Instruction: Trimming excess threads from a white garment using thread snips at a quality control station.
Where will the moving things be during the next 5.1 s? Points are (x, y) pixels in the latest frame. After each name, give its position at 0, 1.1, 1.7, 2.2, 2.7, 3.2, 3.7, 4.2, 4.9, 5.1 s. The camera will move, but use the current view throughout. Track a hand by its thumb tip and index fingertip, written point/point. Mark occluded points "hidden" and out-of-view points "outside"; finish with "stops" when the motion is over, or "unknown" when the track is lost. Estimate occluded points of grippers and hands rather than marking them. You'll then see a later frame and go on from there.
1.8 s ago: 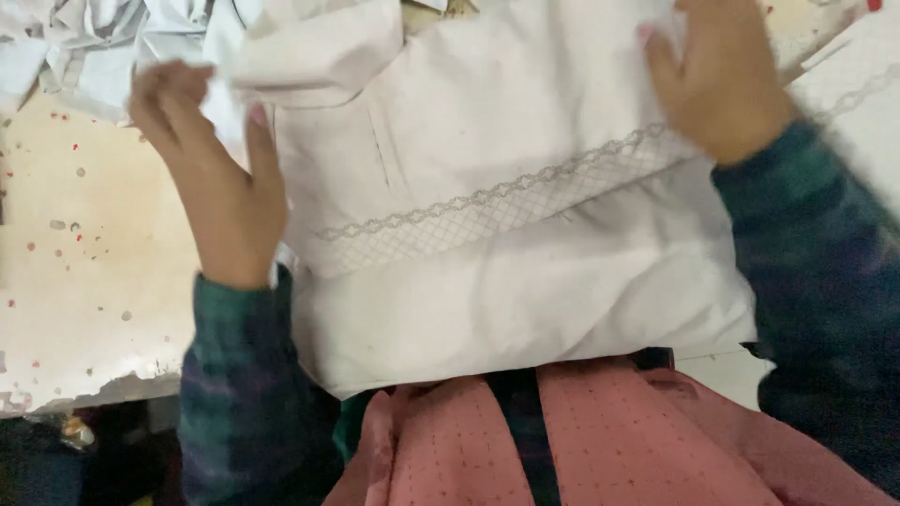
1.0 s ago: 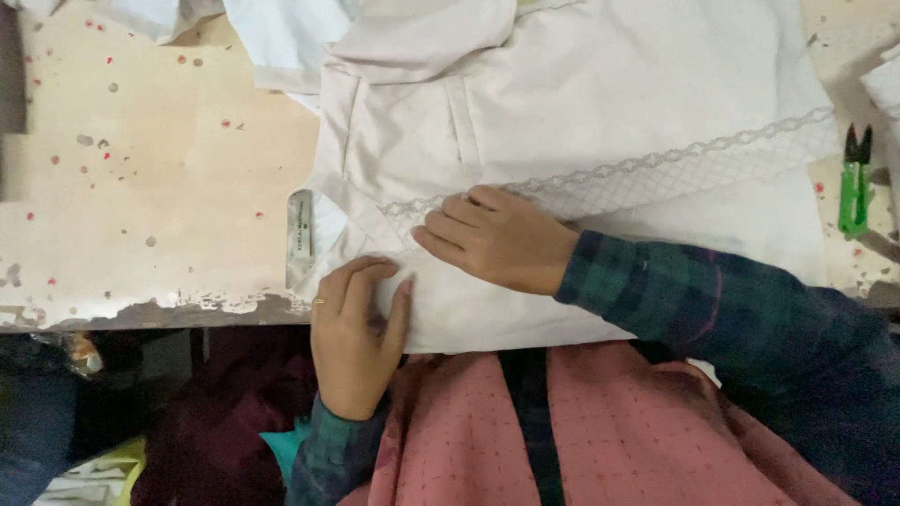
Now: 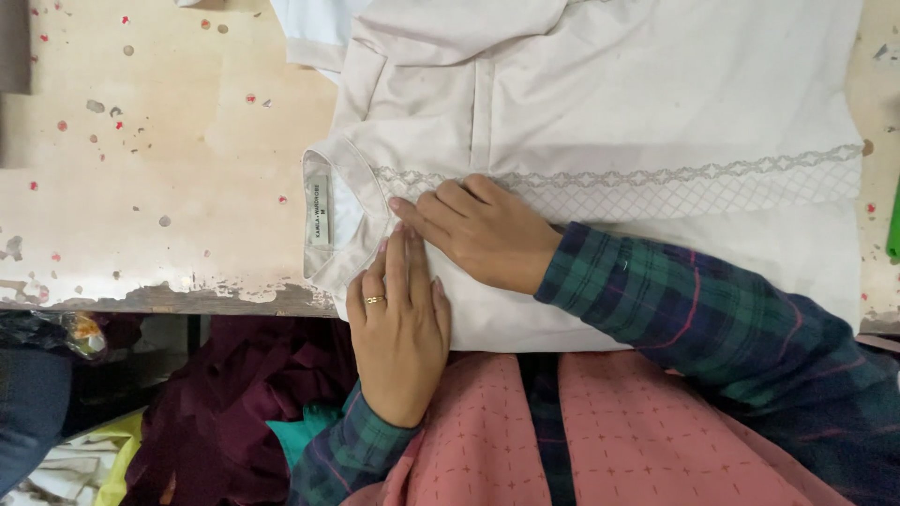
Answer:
white embroidered shirt: (591, 169) (614, 190) (639, 183) (632, 177) (626, 182) (622, 182) (623, 180) (623, 178) (625, 172) (612, 181)
left hand: (433, 280)/(414, 231) (448, 240)/(435, 199) (459, 243)/(443, 199) (462, 242)/(443, 200) (462, 239)/(440, 198) (449, 239)/(436, 196) (461, 243)/(441, 205) (480, 257)/(437, 208) (519, 253)/(470, 192) (574, 271)/(571, 202)
right hand: (430, 221)/(395, 198) outside (881, 152)/(877, 170) (839, 183)/(855, 183) (860, 188)/(870, 193) (849, 180)/(868, 183) (856, 187)/(837, 174) (802, 225)/(830, 180) (791, 213)/(829, 151) (620, 196)/(592, 128)

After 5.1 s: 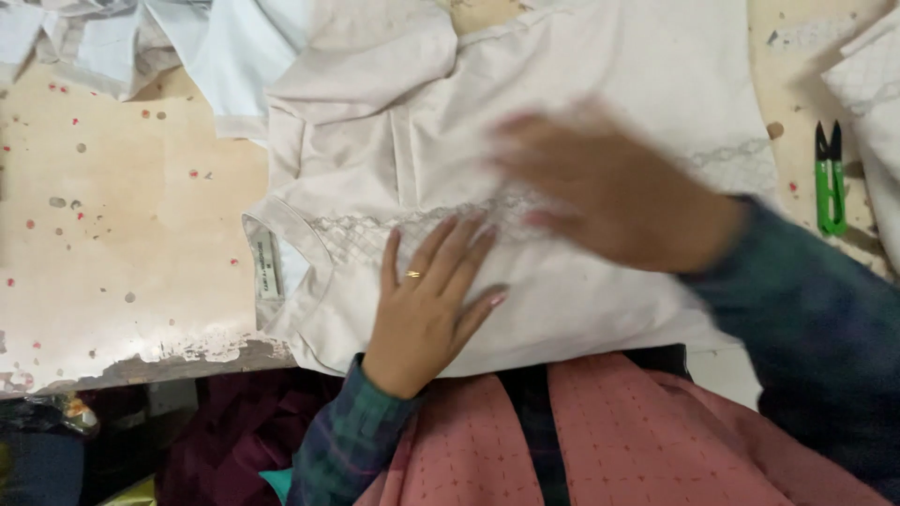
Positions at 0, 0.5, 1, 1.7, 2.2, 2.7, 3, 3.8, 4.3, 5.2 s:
white embroidered shirt: (520, 204) (496, 176) (495, 177) (501, 169) (491, 189) (516, 138) (524, 128) (532, 163) (522, 136) (518, 121)
left hand: (501, 293)/(486, 229) (502, 307)/(487, 230) (507, 306)/(485, 225) (509, 307)/(488, 225) (456, 308)/(443, 251) (423, 193)/(403, 120) (519, 241)/(507, 175) (271, 283)/(313, 270) (347, 272)/(355, 262) (380, 257)/(353, 234)
right hand: (521, 219)/(488, 159) (389, 66)/(350, 36) (417, 211)/(355, 67) (395, 136)/(370, 16) (527, 181)/(501, 128) (620, 125)/(622, 58) (549, 250)/(551, 163) (526, 323)/(499, 323) (514, 201)/(504, 184) (497, 148)/(499, 122)

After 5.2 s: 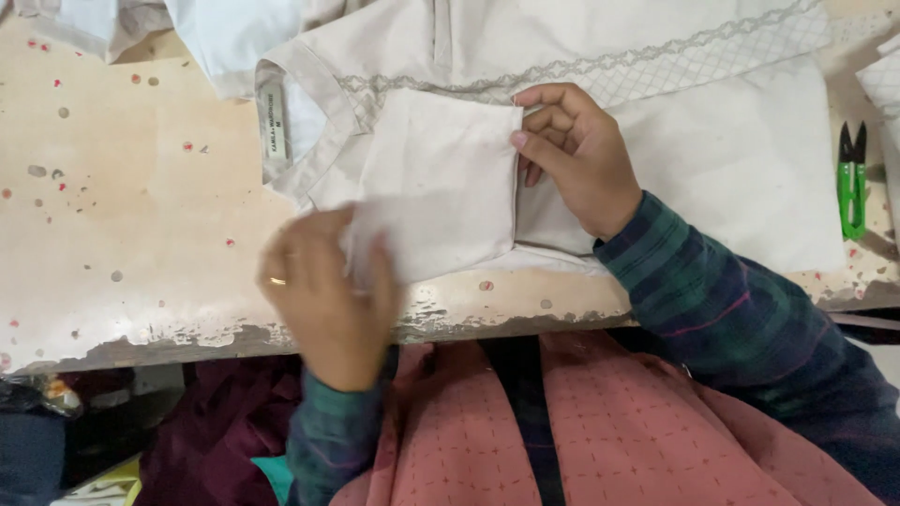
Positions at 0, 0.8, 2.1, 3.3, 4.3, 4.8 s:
white embroidered shirt: (541, 105) (542, 128) (533, 221) (525, 204) (540, 180) (560, 82)
left hand: (390, 244)/(361, 219) (376, 323)/(379, 293) (471, 272)/(434, 210) (348, 356)/(325, 336) (371, 175)/(389, 151) (287, 259)/(310, 206)
right hand: (515, 134)/(518, 107) (522, 240)/(533, 234) (659, 235)/(649, 156) (346, 124)/(285, 112) (706, 120)/(694, 113) (800, 192)/(800, 189)

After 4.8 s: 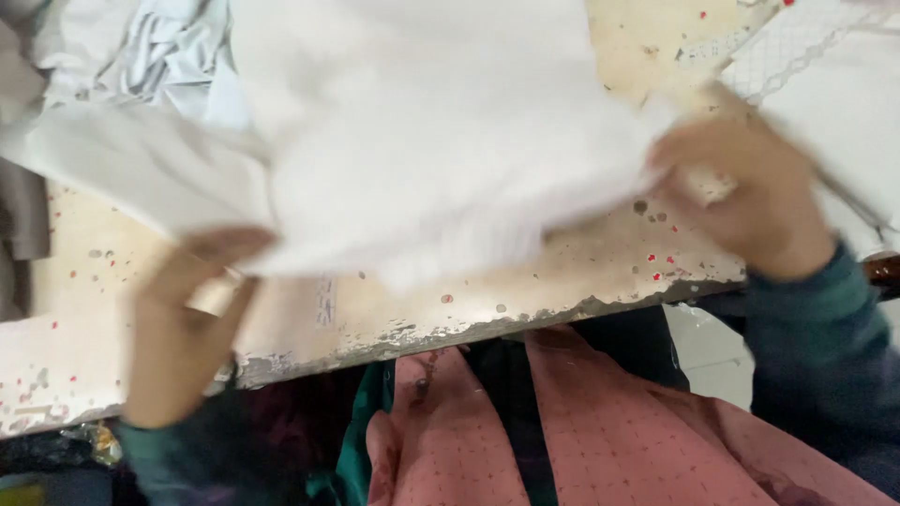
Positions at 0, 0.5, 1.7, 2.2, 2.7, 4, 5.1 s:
white embroidered shirt: (429, 126) (452, 151) (445, 186) (436, 193) (507, 165) (518, 182) (534, 172)
left hand: (253, 279)/(265, 238) (465, 273)/(444, 214) (226, 300)/(187, 292) (212, 315)/(206, 335) (553, 311)/(565, 299) (505, 284)/(458, 272) (506, 277)/(491, 277)
right hand: (653, 177)/(654, 175) (501, 310)/(484, 246) (523, 261)/(520, 192) (479, 338)/(461, 263) (595, 294)/(606, 217) (565, 240)/(574, 188) (513, 278)/(518, 248)

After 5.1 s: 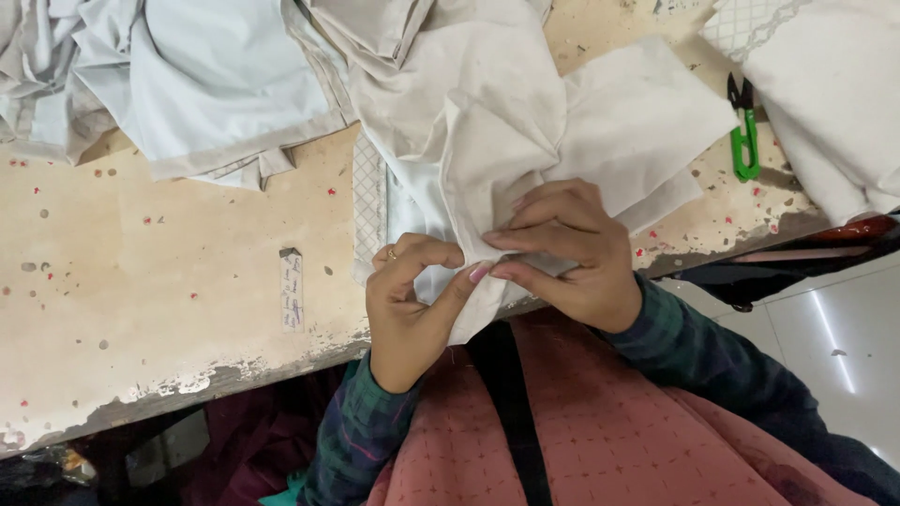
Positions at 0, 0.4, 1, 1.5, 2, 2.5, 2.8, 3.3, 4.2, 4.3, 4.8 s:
white embroidered shirt: (506, 148) (490, 151) (475, 131) (481, 136) (483, 145) (487, 144) (488, 140) (505, 149) (505, 147) (504, 141) (509, 129)
left hand: (483, 267)/(466, 267) (441, 245)/(431, 190) (410, 237)/(425, 213) (426, 269)/(432, 283) (421, 268)/(428, 296) (461, 257)/(439, 287) (423, 248)/(414, 262) (422, 276)/(414, 294) (426, 267)/(416, 269) (426, 253)/(414, 237) (422, 231)/(411, 218)
right hand: (490, 267)/(493, 235) (485, 89)/(501, 93) (467, 82)/(479, 90) (450, 246)/(450, 253) (479, 254)/(454, 269) (475, 259)/(454, 275) (500, 299)/(521, 267) (544, 264)/(551, 249) (561, 273)/(580, 263) (557, 299)/(576, 264) (580, 224)/(591, 222)

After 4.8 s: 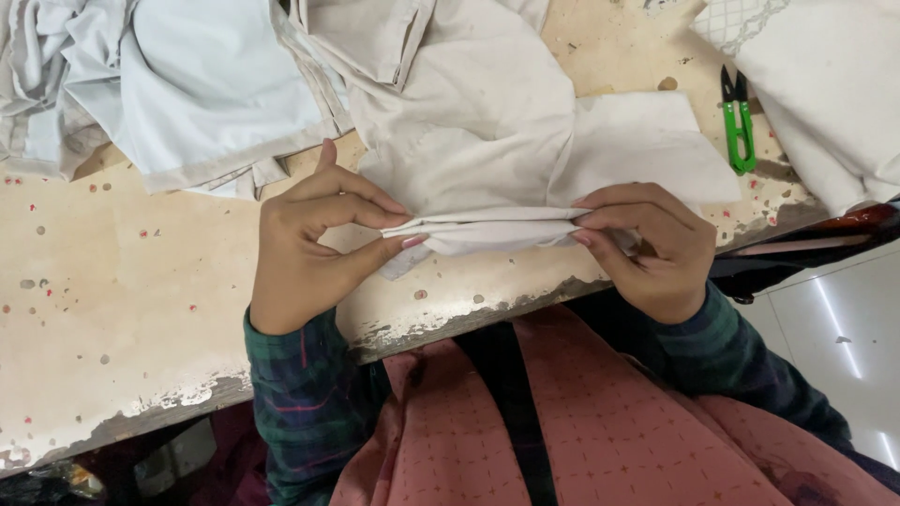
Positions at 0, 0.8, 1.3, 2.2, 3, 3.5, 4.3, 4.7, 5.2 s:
white embroidered shirt: (499, 134) (486, 142) (493, 142) (467, 142) (460, 174) (460, 173) (427, 196) (387, 249) (380, 268)
left hand: (416, 239)/(404, 227) (407, 281)/(405, 272) (496, 261)/(484, 206) (446, 280)/(446, 278) (380, 322)/(390, 331) (380, 324)/(391, 330) (295, 348)/(306, 335) (176, 410)/(173, 398) (213, 413)/(214, 396)
right hand: (574, 226)/(585, 224) (582, 224)/(587, 218) (556, 247)/(557, 236) (633, 269)/(619, 257) (654, 286)/(652, 239) (660, 288)/(672, 264) (621, 156)/(609, 140) (633, 147)/(619, 141) (414, 166)/(364, 192)

